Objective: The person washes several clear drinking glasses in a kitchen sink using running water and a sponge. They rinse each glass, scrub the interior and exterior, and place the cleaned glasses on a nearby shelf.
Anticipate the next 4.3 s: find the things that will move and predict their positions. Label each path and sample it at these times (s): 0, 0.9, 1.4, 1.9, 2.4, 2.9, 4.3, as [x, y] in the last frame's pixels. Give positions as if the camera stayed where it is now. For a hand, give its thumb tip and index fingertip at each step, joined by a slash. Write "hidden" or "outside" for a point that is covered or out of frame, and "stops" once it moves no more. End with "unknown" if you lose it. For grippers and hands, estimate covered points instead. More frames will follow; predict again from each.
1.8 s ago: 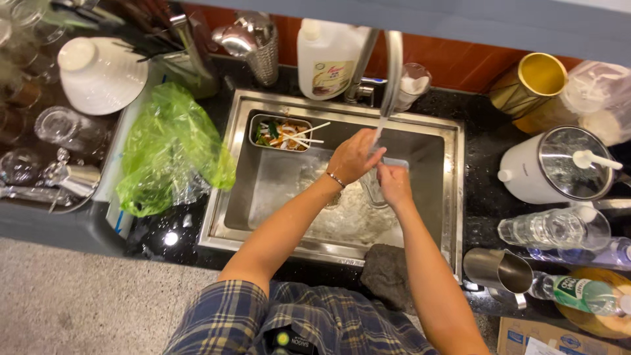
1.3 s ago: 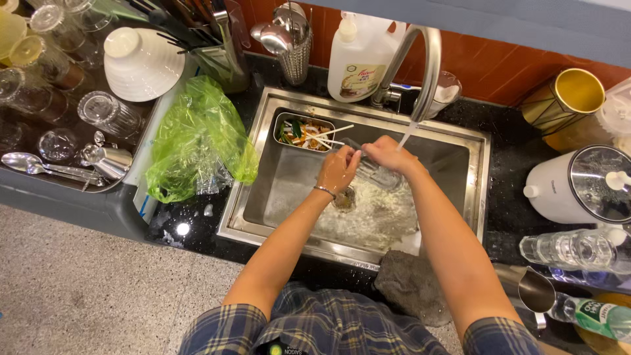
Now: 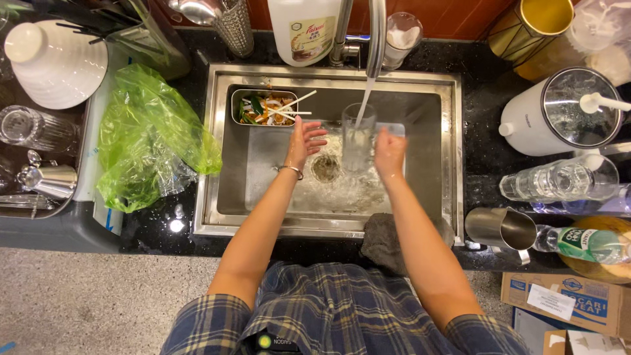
tall clear glass mug with handle: [358, 139] [346, 134] [342, 141] [338, 131] [342, 139] [351, 142] [344, 135]
left hand: [297, 119]/[320, 125] [344, 167]/[322, 138] [342, 170]/[329, 141] [335, 168]/[321, 143] [339, 178]/[332, 147] [351, 168]/[346, 140] [315, 136]/[337, 145]
right hand: [389, 130]/[390, 152] [385, 100]/[381, 103] [345, 98]/[347, 119] [345, 93]/[355, 116] [350, 105]/[353, 111] [379, 127]/[388, 144] [379, 124]/[384, 143]

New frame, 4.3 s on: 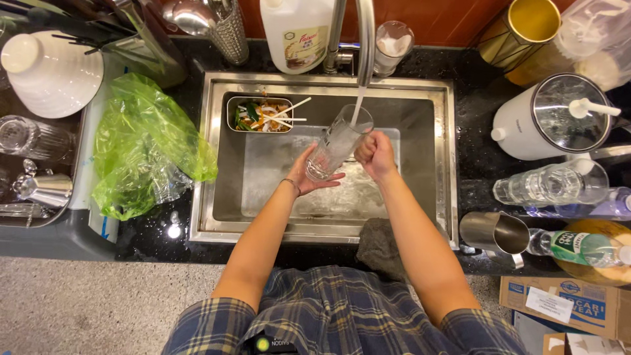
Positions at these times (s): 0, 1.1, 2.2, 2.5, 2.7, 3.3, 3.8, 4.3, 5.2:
tall clear glass mug with handle: [339, 143] [319, 140] [394, 131] [369, 132] [361, 155] [362, 148] [364, 159] [350, 150] [355, 150]
left hand: [310, 144]/[332, 153] [298, 131]/[293, 121] [381, 121]/[383, 130] [354, 105]/[369, 126] [352, 122]/[352, 113] [387, 121]/[369, 126] [318, 111]/[321, 121] [304, 125]/[317, 134] [328, 114]/[342, 117]
right hand: [373, 132]/[378, 150] [360, 135]/[344, 142] [404, 152]/[401, 161] [372, 144]/[371, 153] [366, 145]/[367, 154] [377, 139]/[374, 154] [373, 141]/[376, 163] stops

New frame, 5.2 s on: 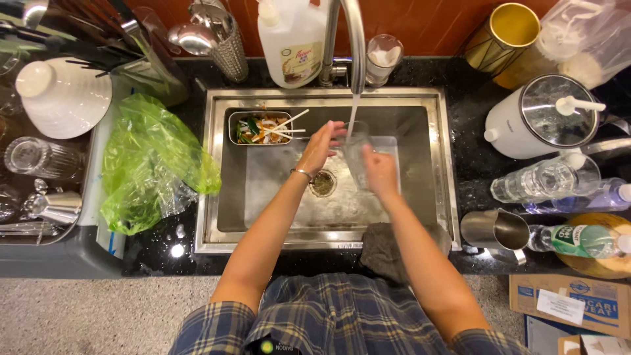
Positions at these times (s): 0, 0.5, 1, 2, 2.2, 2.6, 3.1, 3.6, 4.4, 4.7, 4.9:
tall clear glass mug with handle: [357, 155] [358, 167] [368, 156] [328, 149] [317, 150] [310, 155] [311, 154] [300, 166] [283, 180] [295, 168] [308, 173]
left hand: [329, 121]/[342, 124] [343, 124]/[352, 126] [375, 104]/[383, 113] [285, 159]/[295, 154] [284, 157]/[277, 153] [300, 160]/[278, 141] [280, 153]/[273, 149] [264, 171]/[261, 169] [239, 194]/[235, 181] [243, 177]/[245, 166] [261, 174]/[259, 161]
right hand: [372, 144]/[381, 167] [376, 146]/[378, 169] [380, 150]/[379, 166] [375, 121]/[354, 133] [357, 123]/[337, 126] [341, 125]/[330, 136] [351, 121]/[340, 133] [385, 90]/[362, 103] [364, 112]/[346, 124] [376, 152]/[365, 150] [382, 178]/[390, 144]

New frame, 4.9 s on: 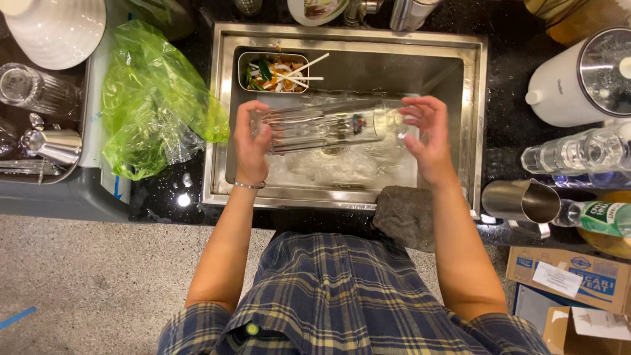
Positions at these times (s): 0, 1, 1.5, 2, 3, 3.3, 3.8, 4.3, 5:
tall clear glass mug with handle: [320, 126] [351, 143] [316, 152] [224, 139] [303, 124] [314, 129] [329, 130] [325, 121] [325, 132]
left hand: [268, 123]/[266, 107] [325, 154]/[327, 128] [286, 154]/[293, 163] [202, 144]/[213, 137] [288, 134]/[284, 121] [301, 131]/[294, 123] [299, 128]/[303, 145] [297, 119]/[297, 144] [294, 129]/[298, 156]
right hand: [403, 139]/[416, 100] [335, 170]/[340, 131] [306, 189]/[298, 147] [333, 145]/[337, 127] [355, 164]/[373, 117] [340, 158]/[356, 123] [333, 163]/[348, 112] [362, 162]/[382, 107] [343, 174]/[361, 115]

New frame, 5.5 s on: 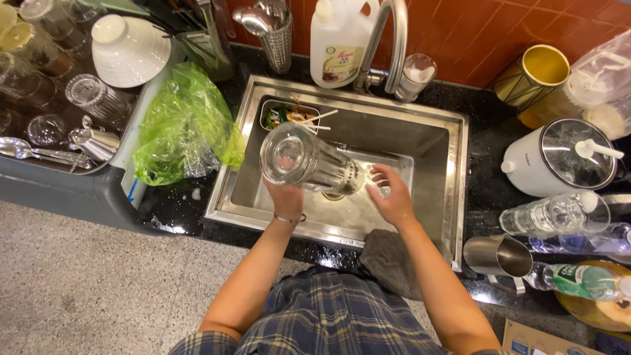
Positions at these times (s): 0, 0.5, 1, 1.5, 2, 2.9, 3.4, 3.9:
tall clear glass mug with handle: [308, 161] [324, 161] [329, 165] [292, 168] [314, 156] [381, 188] [401, 193] [475, 227]
left hand: [294, 167]/[285, 160] [302, 169]/[306, 169] [310, 176]/[320, 185] [278, 174]/[272, 161] [298, 179]/[311, 186] [349, 161]/[334, 182] [381, 164]/[359, 181] [441, 213]/[439, 203]
right hand: [364, 184]/[371, 161] [346, 191]/[361, 162] [332, 192]/[354, 139] [359, 177]/[362, 164] [310, 187]/[337, 141] [363, 204]/[386, 173] [378, 208]/[435, 196] [440, 234]/[519, 238]

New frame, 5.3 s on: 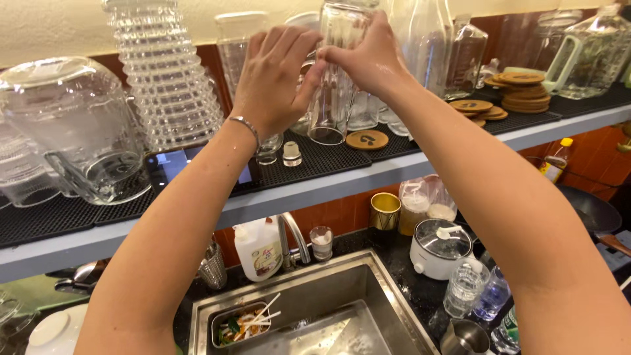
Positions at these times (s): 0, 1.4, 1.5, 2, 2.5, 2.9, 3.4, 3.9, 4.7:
clear faceted drinking glass: [467, 282] [467, 282] [467, 282] [467, 282] [467, 282] [467, 282] [537, 249] [553, 221] [376, 310]
left hand: [319, 67]/[315, 40] [358, 235]/[355, 218] [356, 303]/[354, 286] outside [438, 324]/[437, 321] [467, 303]/[455, 283] [508, 284]/[486, 249] [508, 261]/[486, 226] [376, 346]/[357, 304]
right hand: [326, 52]/[365, 22] [383, 181]/[391, 174] [386, 245]/[394, 238] outside [529, 341]/[533, 336] [513, 339]/[525, 323] [510, 324]/[519, 302] [521, 317]/[524, 295] [368, 334]/[370, 294]

